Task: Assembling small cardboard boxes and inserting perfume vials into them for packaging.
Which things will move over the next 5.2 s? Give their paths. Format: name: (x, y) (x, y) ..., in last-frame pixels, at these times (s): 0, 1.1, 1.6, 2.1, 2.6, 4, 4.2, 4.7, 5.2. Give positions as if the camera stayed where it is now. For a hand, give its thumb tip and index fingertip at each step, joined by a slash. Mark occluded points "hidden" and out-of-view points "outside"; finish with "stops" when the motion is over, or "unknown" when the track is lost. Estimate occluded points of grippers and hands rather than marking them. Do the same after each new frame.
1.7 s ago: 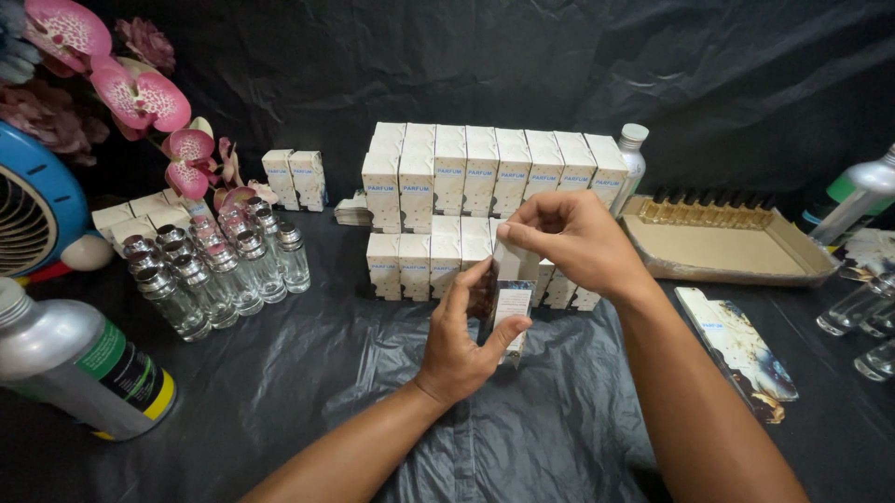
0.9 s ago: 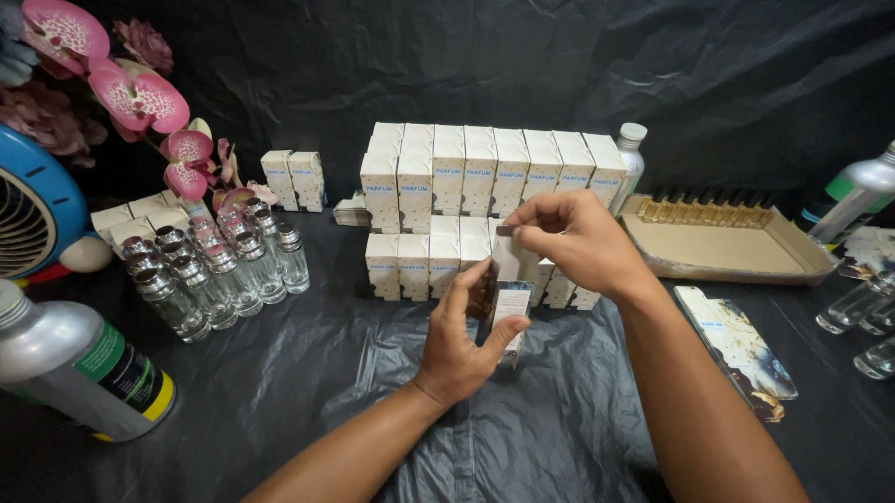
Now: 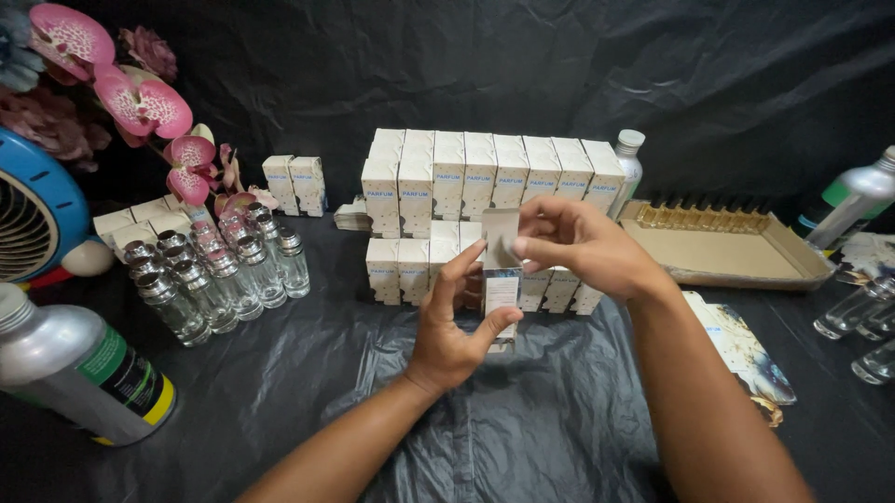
white patterned perfume box: (501, 300) (498, 298) (498, 298) (487, 283) (557, 300) (644, 291) (644, 292) (657, 322) (530, 312)
amber perfume vial with black cap: (645, 212) (645, 212) (645, 212) (645, 212) (645, 212) (645, 212) (650, 215) (690, 183) (569, 253)
left hand: (515, 312)/(474, 242) (512, 305)/(473, 250) (513, 306)/(488, 243) (493, 269)/(453, 253) (549, 344)/(537, 299) (651, 305)/(633, 274) (652, 306)/(633, 275) (658, 343)/(646, 307) (541, 331)/(519, 293)
right hand: (512, 247)/(503, 229) (503, 256)/(499, 250) (498, 260)/(498, 255) (505, 316)/(495, 248) (573, 311)/(571, 210) (655, 209)/(645, 195) (649, 210)/(646, 201) (702, 171)/(699, 163) (585, 224)/(578, 206)

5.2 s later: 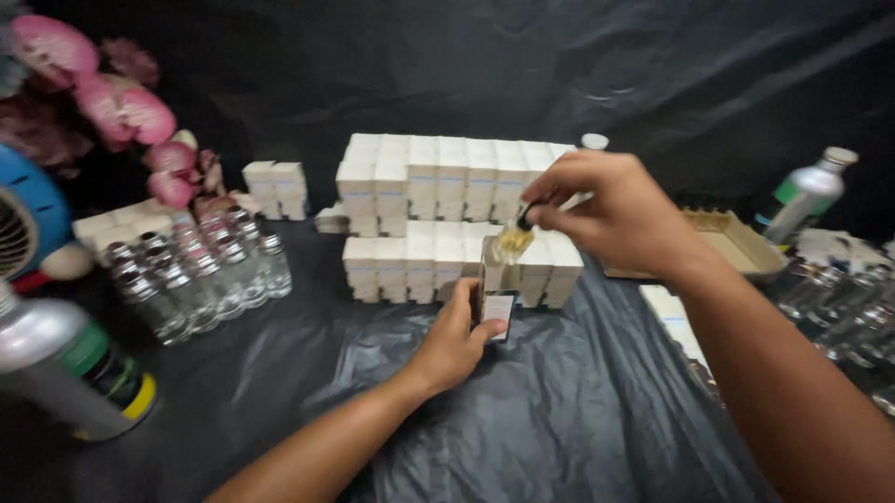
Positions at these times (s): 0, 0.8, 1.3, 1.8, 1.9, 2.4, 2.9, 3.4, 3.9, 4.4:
white patterned perfume box: (496, 305) (461, 319) stops
left hand: (507, 322)/(486, 287) (469, 334)/(453, 304) (464, 326)/(435, 271) (468, 327)/(469, 285) (466, 328)/(470, 288) stops
right hand: (535, 215)/(528, 199) (454, 299)/(455, 300) (486, 261)/(487, 255) (477, 297)/(471, 290) (478, 289)/(477, 277) (449, 252)/(447, 253) (451, 264)/(452, 260) (467, 260)/(456, 256) stops

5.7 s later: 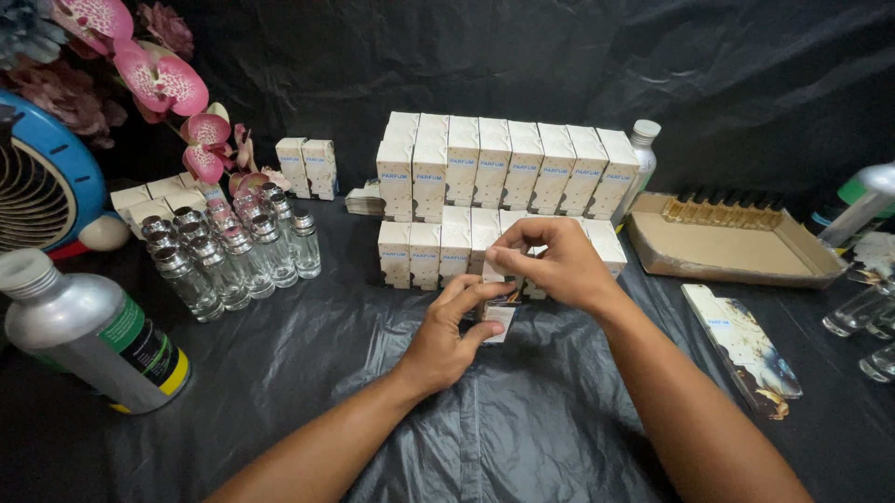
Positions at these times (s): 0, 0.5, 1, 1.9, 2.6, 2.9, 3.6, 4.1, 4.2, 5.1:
white patterned perfume box: (498, 314) (498, 314) (498, 316) (491, 310) (500, 305) (500, 311) (489, 210) (467, 189) stops
left hand: (504, 321)/(513, 284) (505, 324)/(514, 284) (505, 324)/(512, 286) (496, 317)/(480, 288) (489, 311)/(474, 281) (510, 331)/(481, 287) (456, 220)/(460, 204) (452, 187)/(456, 163) (452, 184)/(456, 161) (452, 175)/(458, 159)
right hand: (492, 251)/(493, 248) (496, 252)/(493, 247) (503, 255)/(496, 246) (502, 286)/(499, 277) (513, 313)/(494, 291) (524, 320)/(524, 297) (510, 213)/(503, 179) (477, 186)/(473, 161) (476, 188)/(471, 163) (481, 205)/(476, 157)

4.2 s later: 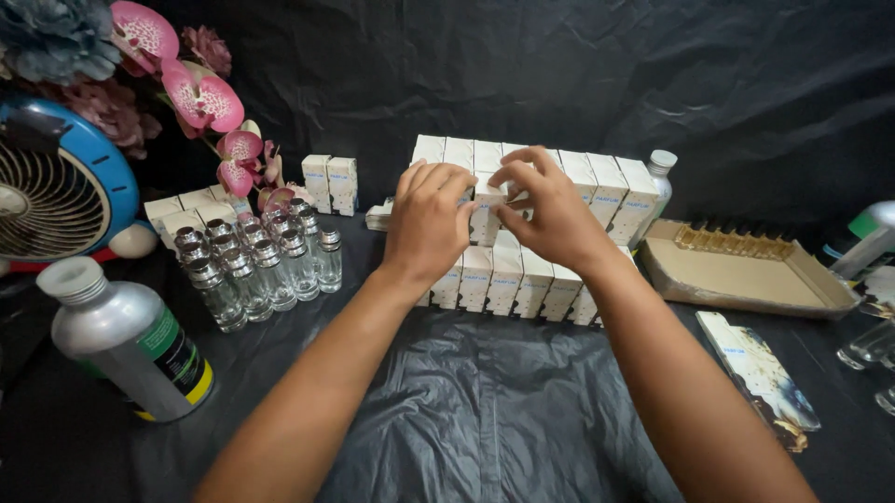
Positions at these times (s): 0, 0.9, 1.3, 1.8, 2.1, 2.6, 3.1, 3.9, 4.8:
white patterned perfume box: (758, 372) (758, 372) (758, 372) (758, 372) (758, 372) (771, 363) (700, 301) (535, 253) (532, 267)
left hand: (473, 204)/(478, 182) (474, 195)/(480, 180) (605, 238)/(591, 229) (726, 355)/(727, 345) (721, 371)/(724, 366) (764, 343)/(737, 329) (754, 293)/(692, 270) (552, 236)/(544, 217) (546, 254)/(539, 233)
right hand: (497, 209)/(493, 184) (501, 225)/(498, 179) (602, 228)/(596, 224) (748, 358)/(774, 359) (749, 380)/(781, 377) (782, 368)/(788, 353) (702, 331)/(696, 258) (553, 292)/(561, 240) (555, 254)/(570, 218)

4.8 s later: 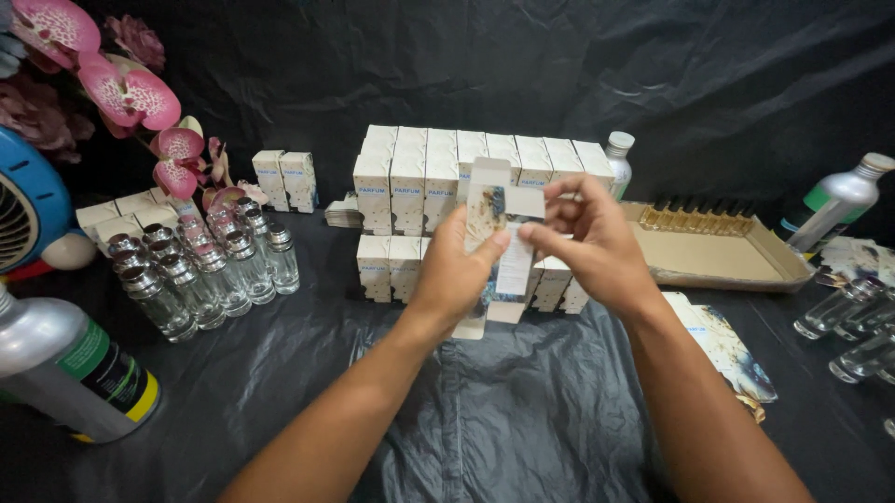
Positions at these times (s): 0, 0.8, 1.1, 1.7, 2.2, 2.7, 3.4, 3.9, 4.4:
left hand: (514, 235)/(508, 214) (507, 225)/(506, 215) (483, 210)/(422, 153) (509, 261)/(503, 234) (507, 219)/(504, 234) (512, 233)/(505, 250) (513, 235)/(502, 251) (517, 240)/(505, 256) (509, 235)/(494, 255)
right hand: (524, 236)/(539, 198) (526, 237)/(538, 196) (521, 254)/(531, 198) (543, 215)/(554, 197) (511, 251)/(516, 253) (524, 230)/(529, 237) (512, 253)/(521, 259) (528, 230)/(533, 242) (518, 260)/(522, 254)

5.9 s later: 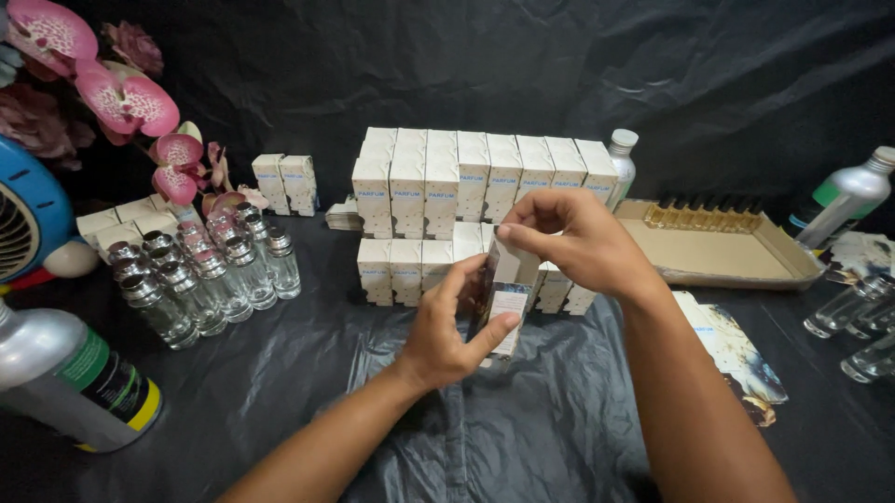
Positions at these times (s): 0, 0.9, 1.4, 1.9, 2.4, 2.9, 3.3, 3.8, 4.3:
left hand: (515, 319)/(492, 262) (510, 321)/(481, 262) (508, 321)/(480, 263) (508, 323)/(480, 263) (507, 322)/(480, 265) (509, 322)/(481, 263) (509, 324)/(481, 263) (510, 324)/(482, 264) (509, 323)/(474, 253)
right hand: (501, 231)/(502, 235) (496, 236)/(495, 237) (494, 237)/(491, 235) (495, 238)/(494, 236) (502, 237)/(494, 233) (508, 239)/(495, 234) (511, 238)/(497, 233) (514, 238)/(499, 233) (510, 218)/(497, 210)

